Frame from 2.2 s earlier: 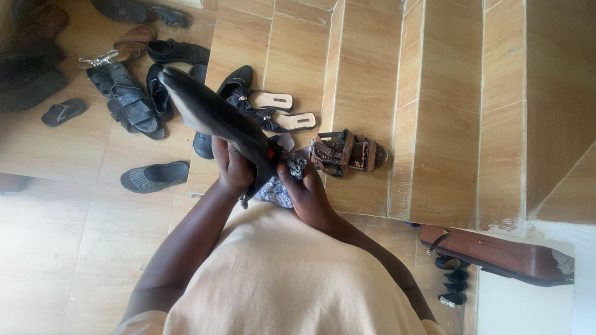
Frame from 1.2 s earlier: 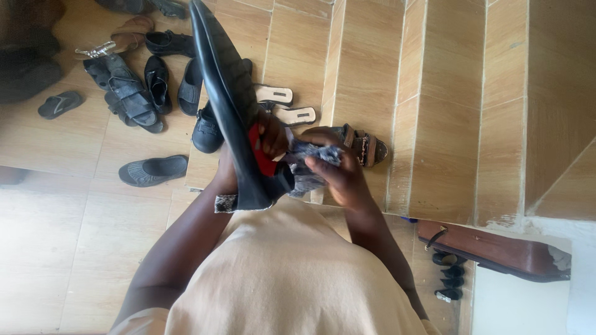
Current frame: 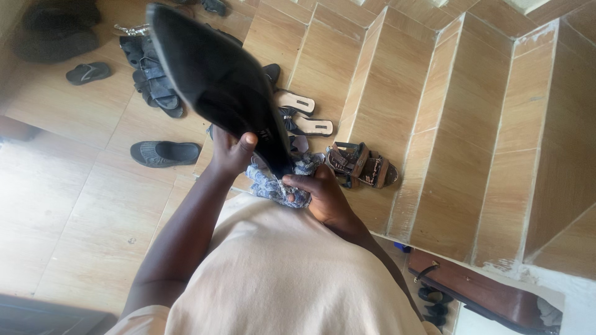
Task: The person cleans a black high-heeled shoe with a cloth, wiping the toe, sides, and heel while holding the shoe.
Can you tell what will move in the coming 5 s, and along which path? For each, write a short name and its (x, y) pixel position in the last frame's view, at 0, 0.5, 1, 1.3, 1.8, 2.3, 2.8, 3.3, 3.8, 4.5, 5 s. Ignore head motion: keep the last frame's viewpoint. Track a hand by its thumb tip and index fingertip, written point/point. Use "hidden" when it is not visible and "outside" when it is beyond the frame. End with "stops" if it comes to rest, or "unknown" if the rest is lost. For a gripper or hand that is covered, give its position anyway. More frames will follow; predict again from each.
black pointed high-heeled shoe: (228, 93) (206, 88) (212, 92) (218, 116) (223, 127) (255, 143) (259, 143) (259, 144) (258, 143) (247, 135) (243, 133)
blue and white patterned cloth: (284, 184) (283, 183) (284, 184) (284, 187) (304, 171) (305, 159) (307, 149) (297, 158) (299, 167) (302, 170) (289, 173)
left hand: (254, 139)/(260, 110) (210, 113)/(227, 99) (214, 115)/(234, 100) (227, 141)/(245, 98) (191, 105)/(242, 103) (237, 116)/(276, 116) (244, 121)/(278, 122) (244, 121)/(279, 122) (244, 119)/(277, 118) (238, 122)/(264, 115) (280, 132)/(281, 128)
right hand: (287, 180)/(285, 168) (283, 186)/(281, 175) (294, 175)/(288, 162) (323, 161)/(299, 178) (358, 138)/(317, 141) (320, 150)/(324, 120) (301, 147)/(304, 128) (284, 162)/(293, 143) (285, 171)/(290, 155) (291, 165)/(297, 158) (281, 171)/(287, 156)

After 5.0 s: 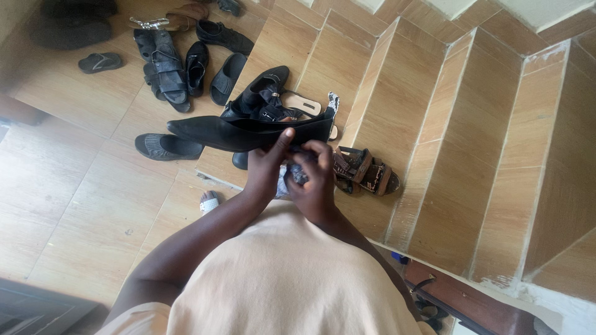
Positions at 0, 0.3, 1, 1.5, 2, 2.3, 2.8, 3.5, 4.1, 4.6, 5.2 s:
black pointed high-heeled shoe: (251, 133) (249, 129) (258, 130) (252, 137) (260, 157) (271, 165) (285, 175) (289, 179) (307, 189) (311, 196) (276, 129)
blue and white patterned cloth: (294, 175) (302, 170) (316, 171) (310, 171) (330, 168) (326, 163) (314, 182) (323, 180) (321, 196) (323, 198) (332, 187)
left hand: (288, 134)/(289, 130) (266, 125)/(276, 129) (268, 125)/(282, 133) (291, 138)/(285, 132) (296, 166)/(274, 121) (301, 167)/(287, 128) (314, 171)/(307, 143) (323, 182)/(325, 153) (325, 187)/(332, 158) (327, 189)/(335, 162) (297, 154)/(289, 109)
right hand: (287, 173)/(294, 158) (310, 164)/(312, 153) (328, 156)/(342, 142) (317, 157)/(326, 143) (353, 161)/(366, 148) (333, 157)/(344, 147) (324, 164)/(317, 155) (310, 179)/(324, 182) (337, 155)/(345, 157) (334, 155)/(348, 154) (349, 169)/(358, 163)

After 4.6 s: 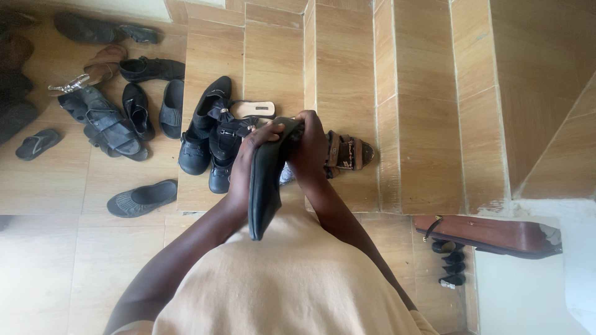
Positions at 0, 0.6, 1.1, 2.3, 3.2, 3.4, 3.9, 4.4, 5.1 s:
black pointed high-heeled shoe: (267, 172) (208, 121) (211, 128) (239, 143) (221, 117) (241, 114) (258, 150) (260, 148) (229, 131)
blue and white patterned cloth: (288, 172) (291, 158) (300, 153) (275, 152) (278, 149) (267, 149) (272, 182) (269, 183) (248, 163)
left hand: (280, 160)/(276, 132) (234, 136)/(216, 98) (230, 135)/(220, 115) (248, 148)/(241, 122) (227, 115)/(241, 110) (235, 119)/(248, 103) (270, 185)/(257, 108) (237, 139)/(258, 113) (193, 108)/(208, 92)
right hand: (283, 128)/(294, 122) (300, 136)/(305, 127) (322, 111)/(321, 116) (275, 134)/(278, 110) (280, 136)/(293, 130) (277, 137)/(284, 134) (285, 148)/(275, 124) (297, 185)/(306, 178) (269, 189)/(270, 187)

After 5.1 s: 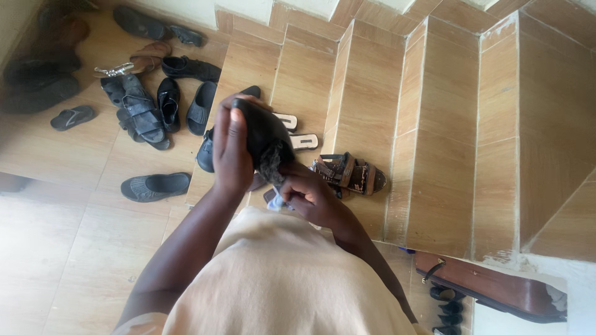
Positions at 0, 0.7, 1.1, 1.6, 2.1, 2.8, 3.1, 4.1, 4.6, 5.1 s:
black pointed high-heeled shoe: (265, 140) (267, 145) (290, 166) (297, 166) (287, 166) (300, 167) (311, 175) (288, 167) (297, 167) (295, 168)
blue and white patterned cloth: (273, 172) (274, 180) (296, 196) (300, 208) (293, 193) (298, 212) (298, 209) (295, 199) (292, 205) (294, 205)
left hand: (239, 113)/(253, 101) (244, 125)/(260, 117) (278, 147)/(290, 135) (297, 156)/(298, 138) (283, 156)/(283, 138) (318, 181)/(298, 144) (327, 193)/(316, 152) (291, 181)/(284, 135) (286, 169)/(295, 142) (286, 161)/(288, 138)
right hand: (288, 200)/(290, 198) (292, 193)/(290, 181) (288, 173)/(307, 164) (294, 159)/(316, 152) (302, 159)/(309, 154) (303, 160)/(319, 142) (312, 169)/(325, 150) (294, 182)/(309, 150) (289, 165)/(319, 139) (302, 161)/(306, 140)

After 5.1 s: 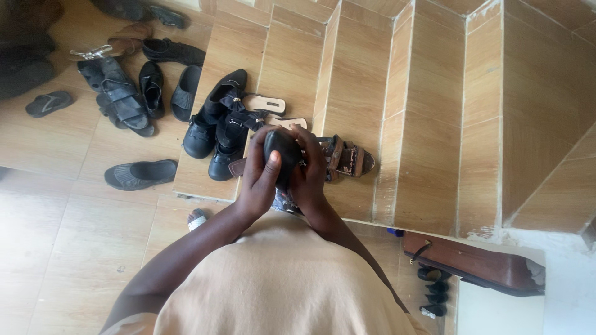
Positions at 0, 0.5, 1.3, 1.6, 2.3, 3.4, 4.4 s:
black pointed high-heeled shoe: (284, 160) (286, 163) (248, 141) (262, 138) (298, 141) (288, 94) (247, 95)
blue and white patterned cloth: (284, 198) (282, 196) (274, 189) (279, 192) (269, 187) (277, 153) (273, 181)
left hand: (275, 154)/(276, 130) (288, 166)/(287, 139) (209, 111)/(221, 91) (219, 135)/(245, 100) (241, 128)/(271, 130) (257, 127)/(271, 130) (232, 126)/(253, 125)
right hand: (291, 153)/(295, 131) (280, 159)/(286, 147) (282, 164)/(274, 154) (290, 159)/(289, 150) (265, 163)/(272, 140) (283, 126)/(286, 116) (269, 189)/(264, 172)

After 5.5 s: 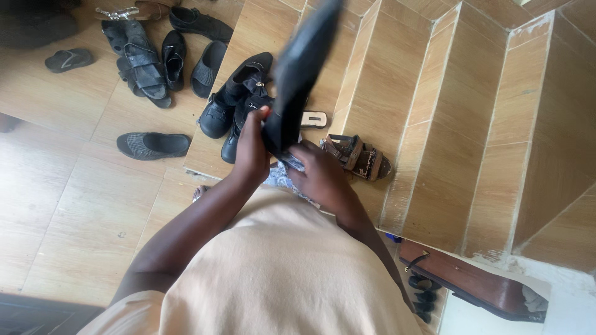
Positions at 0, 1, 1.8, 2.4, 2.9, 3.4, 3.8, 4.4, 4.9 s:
black pointed high-heeled shoe: (298, 84) (272, 77) (288, 76) (307, 146) (327, 147) (330, 139) (349, 171) (350, 166) (354, 123)
blue and white patterned cloth: (287, 175) (285, 168) (295, 165) (344, 137) (370, 132) (324, 157) (400, 146) (395, 122) (305, 190)
left hand: (259, 112)/(274, 113) (250, 107)/(274, 110) (257, 105)/(283, 113) (296, 125)/(316, 143) (296, 137)/(322, 162) (290, 137)/(321, 156) (317, 195)/(334, 164) (330, 195)/(341, 148) (335, 156)/(337, 113)
right hand: (291, 175)/(293, 159) (277, 173)/(283, 155) (278, 167)/(286, 148) (357, 144)/(372, 116) (374, 133)/(406, 114) (326, 173)/(332, 147) (428, 135)/(439, 118) (396, 131)/(400, 117) (369, 152)/(326, 130)

